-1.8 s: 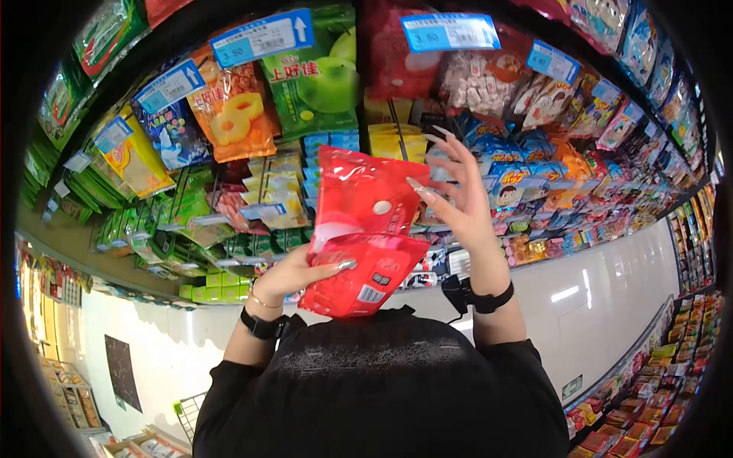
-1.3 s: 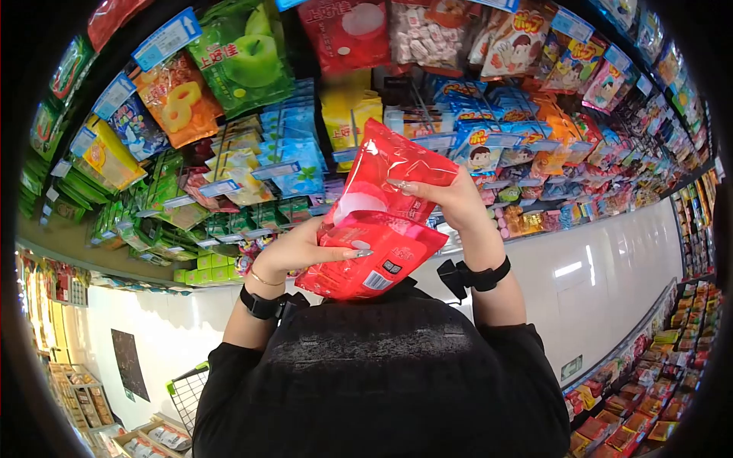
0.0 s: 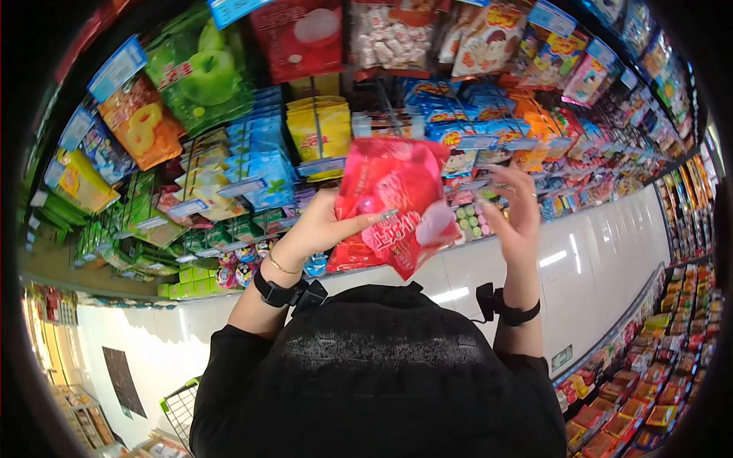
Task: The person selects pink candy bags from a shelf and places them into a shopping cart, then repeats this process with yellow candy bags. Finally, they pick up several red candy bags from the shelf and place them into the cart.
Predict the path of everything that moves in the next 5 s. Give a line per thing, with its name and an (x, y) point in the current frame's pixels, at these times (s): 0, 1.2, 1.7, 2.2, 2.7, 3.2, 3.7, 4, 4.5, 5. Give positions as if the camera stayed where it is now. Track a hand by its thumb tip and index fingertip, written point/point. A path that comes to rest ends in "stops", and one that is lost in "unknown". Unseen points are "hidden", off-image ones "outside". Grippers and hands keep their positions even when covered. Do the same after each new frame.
red lychee candy bag: (399, 204) (311, 50) (310, 48) (309, 54) (328, 57) (325, 55) (321, 63) (310, 66) (301, 64) (308, 41)
red lychee candy bag: (355, 250) (161, 248) (163, 248) (161, 251) (160, 256) (163, 259) (168, 258) stops
left hand: (377, 217)/(381, 203) (144, 251)/(148, 240) (147, 249)/(151, 237) (146, 251)/(152, 244) (146, 256)/(152, 250) (149, 258)/(156, 253) (155, 257)/(161, 251) unknown
right hand: (489, 205)/(509, 166) outside outside outside outside outside outside outside outside outside

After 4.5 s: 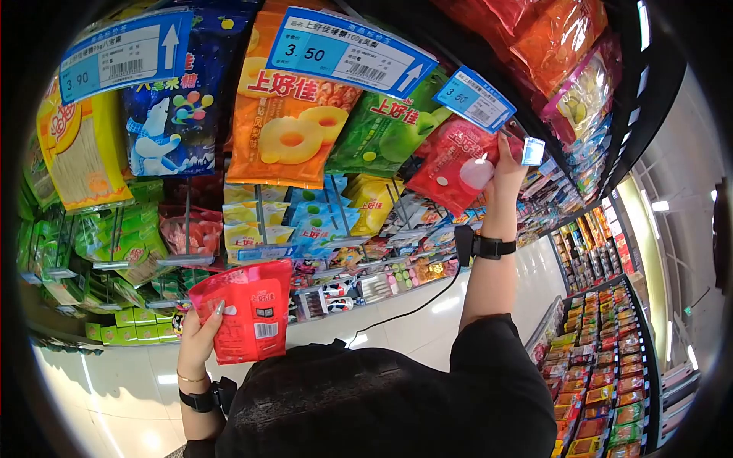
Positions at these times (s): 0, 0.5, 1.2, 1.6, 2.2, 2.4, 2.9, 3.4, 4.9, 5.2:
red lychee candy bag: (456, 165) (438, 136) (426, 119) (426, 119) (426, 119) (426, 119) hidden hidden hidden hidden
red lychee candy bag: (245, 311) (245, 310) (308, 295) (417, 248) (440, 232) (440, 243) (467, 167) (463, 156) (459, 143) (434, 121)
left hand: (216, 310)/(223, 300) (224, 315)/(230, 302) (319, 306)/(318, 283) (428, 256)/(420, 248) (452, 267)/(442, 242) (459, 261)/(453, 241) (496, 164)/(487, 153) (486, 126)/(479, 131) (461, 140)/(458, 126) (477, 198)/(491, 161)
right hand: (505, 132)/(510, 127) (475, 106)/(474, 100) (478, 154)/(497, 140) (479, 232)/(469, 223) (518, 261)/(500, 252) (495, 229)/(506, 204) (515, 151)/(510, 142) (510, 139)/(508, 132) (492, 121)/(491, 110) (472, 103)/(471, 95)

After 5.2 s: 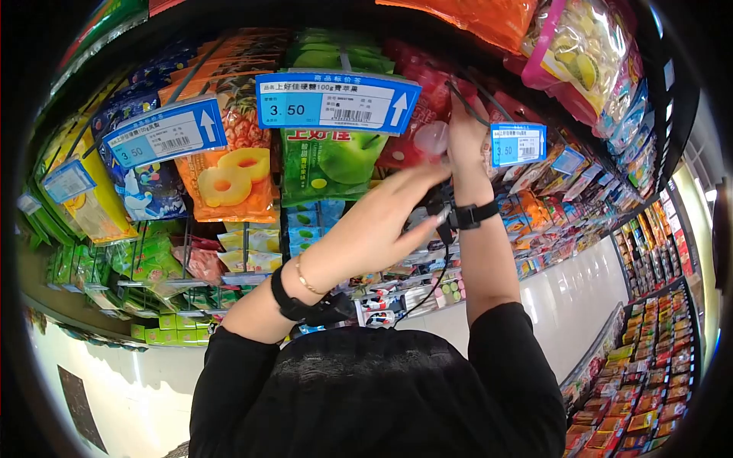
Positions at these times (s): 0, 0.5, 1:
left hand: (433, 221)/(448, 169) (307, 323)/(316, 305) outside/(284, 447)
right hand: (456, 93)/(457, 84) (459, 197)/(476, 183) (349, 317)/(343, 307)

